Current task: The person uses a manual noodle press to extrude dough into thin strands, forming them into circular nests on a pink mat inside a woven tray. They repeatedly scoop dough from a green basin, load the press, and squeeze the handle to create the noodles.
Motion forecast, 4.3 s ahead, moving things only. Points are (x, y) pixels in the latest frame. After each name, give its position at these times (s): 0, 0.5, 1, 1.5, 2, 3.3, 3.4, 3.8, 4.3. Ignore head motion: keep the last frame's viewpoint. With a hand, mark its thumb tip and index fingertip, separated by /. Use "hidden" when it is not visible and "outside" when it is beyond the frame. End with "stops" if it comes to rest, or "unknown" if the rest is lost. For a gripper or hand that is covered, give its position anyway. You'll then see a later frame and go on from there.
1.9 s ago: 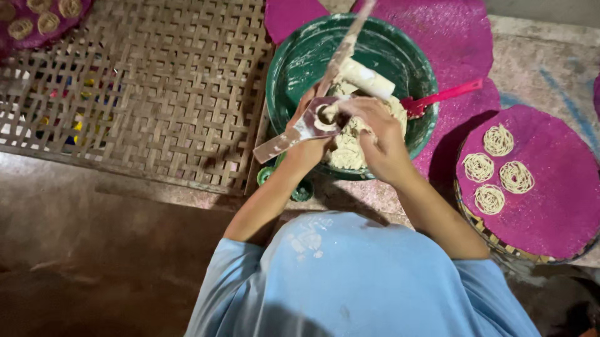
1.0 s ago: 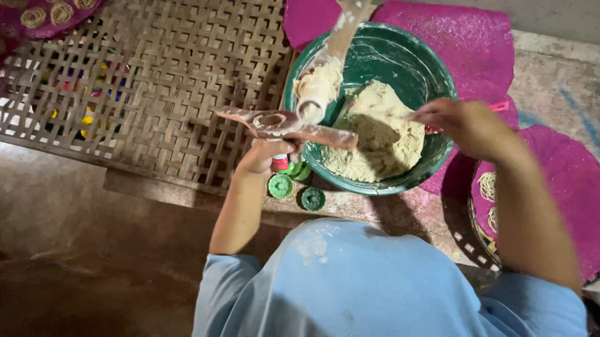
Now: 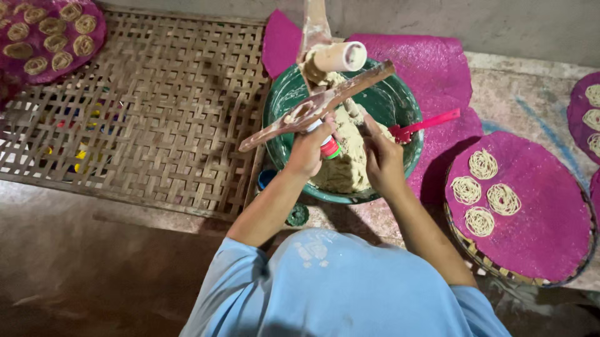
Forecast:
wooden noodle press: (314, 105) (341, 108) (278, 132) (287, 133) (335, 148) (322, 132) (330, 135) (314, 121) (304, 104)
wooden dough spatula: (356, 114) (365, 131) (347, 142) (350, 178) (383, 146) (357, 141) (349, 126) (339, 130) (345, 150)
left hand: (331, 123)/(332, 115) (352, 137)/(352, 120) (295, 133)/(267, 109) (305, 132)/(305, 120) (333, 165)/(333, 125) (334, 149)/(328, 115) (343, 155)/(341, 125) (319, 128)/(315, 106) (301, 112)/(292, 76)
right hand: (371, 145)/(367, 116) (367, 133)/(364, 115) (361, 149)/(361, 148) (372, 190)/(364, 186) (400, 154)/(404, 145) (397, 139)/(398, 138) (390, 134)/(375, 122) (357, 154)/(348, 126) (356, 161)/(353, 143)

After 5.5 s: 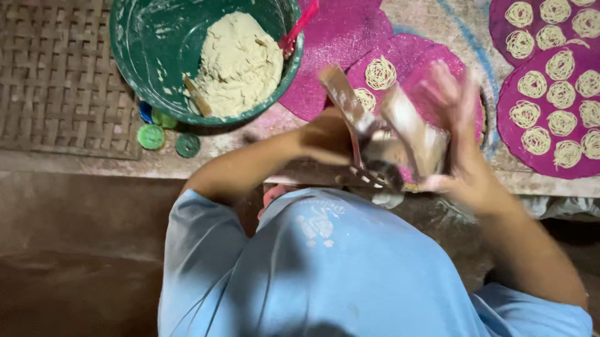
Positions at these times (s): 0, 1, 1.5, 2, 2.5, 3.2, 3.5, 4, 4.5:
wooden noodle press: (382, 131) (451, 127) (412, 126) (407, 116) (410, 112) (446, 112) (465, 132) (488, 145) (433, 129)
round woven tray with pink mat: (412, 108) (404, 116) stops
noodle nest: hidden hidden hidden (366, 140) (366, 140) (366, 140) (370, 141) (344, 139) hidden
left hand: (371, 165)/(385, 128) (349, 81)/(343, 56) (347, 62)/(367, 53) (343, 50)/(361, 55) unknown
right hand: (420, 189)/(439, 94) (501, 175)/(436, 161) (452, 152)/(437, 173) (442, 141)/(431, 174) (443, 135)/(434, 162) (475, 149)/(436, 143) (494, 175)/(449, 156) (509, 195)/(468, 170) (466, 161)/(430, 162)

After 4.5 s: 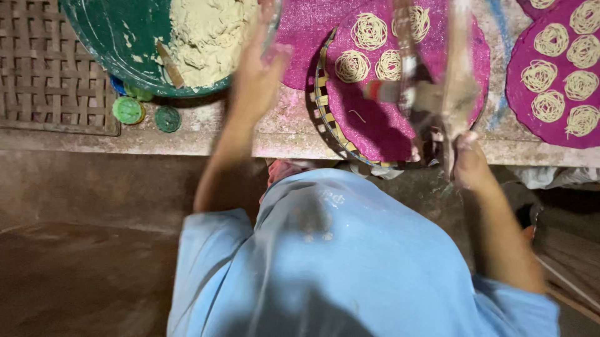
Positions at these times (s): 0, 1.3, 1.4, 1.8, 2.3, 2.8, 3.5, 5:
wooden noodle press: (434, 95) (403, 75) (402, 67) (411, 66) (417, 121) (422, 124) (431, 103) (448, 78)
left hand: (267, 42)/(265, 2) outside/(347, 14) outside/(358, 3) (359, 62)/(363, 61) (352, 37)/(391, 43) (368, 43)/(381, 67) (377, 25)/(400, 41) outside/(411, 24)
right hand: (468, 131)/(430, 131) (438, 96)/(440, 125) (437, 92)/(436, 118) (438, 96)/(432, 117) (462, 134)/(440, 171) (457, 145)/(453, 179) (463, 131)/(456, 155) (479, 101)/(472, 126)

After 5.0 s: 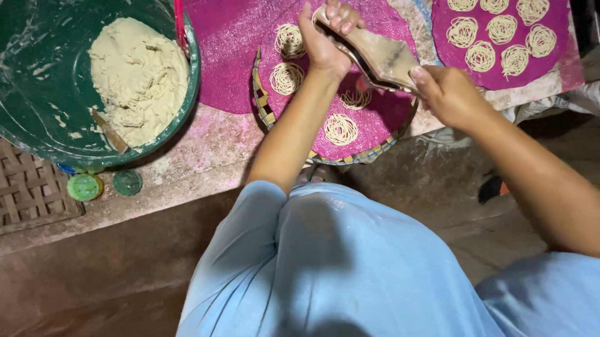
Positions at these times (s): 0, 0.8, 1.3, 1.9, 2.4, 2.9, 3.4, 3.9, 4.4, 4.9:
wooden noodle press: (380, 58) (387, 45) (395, 29) (229, 215) (109, 125) (74, 96) (94, 104) (85, 93) (136, 84) (112, 75)
wooden dough spatula: (110, 131) (110, 131) (110, 131) (110, 131) (129, 122) (144, 116) (190, 96) (174, 114) (93, 107) (55, 112)
left hand: outside/(328, 20) (345, 22)/(367, 51) (327, 82)/(333, 46) (231, 184)/(242, 169) (109, 142)/(135, 128) (100, 97)/(70, 86) (107, 88)/(68, 66) (112, 86)/(68, 60) (160, 103)/(138, 69) (143, 93)/(101, 50)
right hand: (414, 71)/(418, 95) (423, 61)/(422, 81) (412, 72)/(415, 68) (267, 195)/(277, 175) (155, 30)/(117, 22) (174, 121)/(173, 112) (225, 101)/(216, 91) (215, 100)/(210, 98) (140, 93)/(133, 88) (108, 93)/(101, 87)

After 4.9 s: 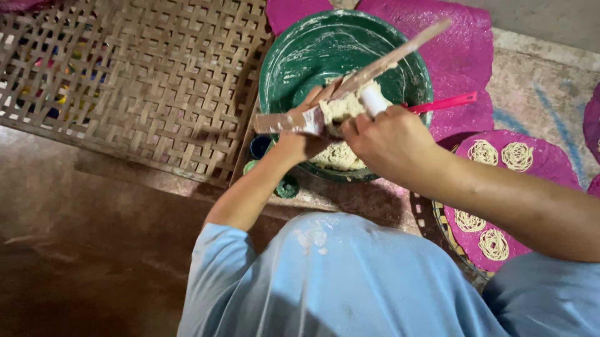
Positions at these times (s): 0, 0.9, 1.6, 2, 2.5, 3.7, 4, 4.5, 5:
wooden noodle press: (336, 108) (309, 74) (427, 149) (474, 223) (502, 213) (513, 248) (500, 226) (499, 220) (497, 214)
wooden dough spatula: (337, 128) (358, 107) (283, 108) stops
left hand: (344, 130)/(346, 90) (320, 80)/(303, 27) (391, 179)/(404, 158) (452, 234)/(456, 197) (467, 216)/(484, 183) (464, 160)/(506, 165) (453, 149)/(473, 165) (444, 142)/(464, 160) unknown
right hand: (368, 131)/(362, 124) (365, 120)/(362, 100) (515, 123)/(473, 74) (517, 252)/(554, 244) (532, 288)/(497, 229) (562, 280)/(499, 273) (538, 258)/(507, 281) (532, 251)/(511, 277) (536, 248)/(514, 265)

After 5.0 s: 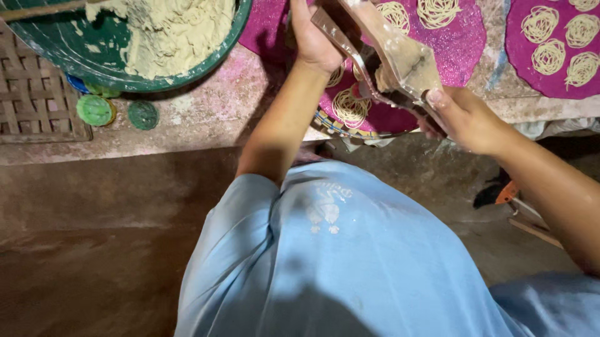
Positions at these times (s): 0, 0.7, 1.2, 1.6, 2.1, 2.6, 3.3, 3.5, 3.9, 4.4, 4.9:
wooden noodle press: (397, 67) (424, 76) (421, 82) (430, 72) (443, 64) (459, 60) (441, 32) (446, 39) (437, 31) (460, 17) outside
right hand: (435, 93)/(425, 121) (469, 110)/(436, 136) (456, 110)/(448, 143) (464, 100)/(458, 134) (475, 94)/(471, 122) (485, 97)/(472, 119) (468, 56)/(461, 88) (477, 57)/(474, 84) (467, 55)/(461, 86) (488, 42)/(483, 68) (504, 28)/(489, 52)

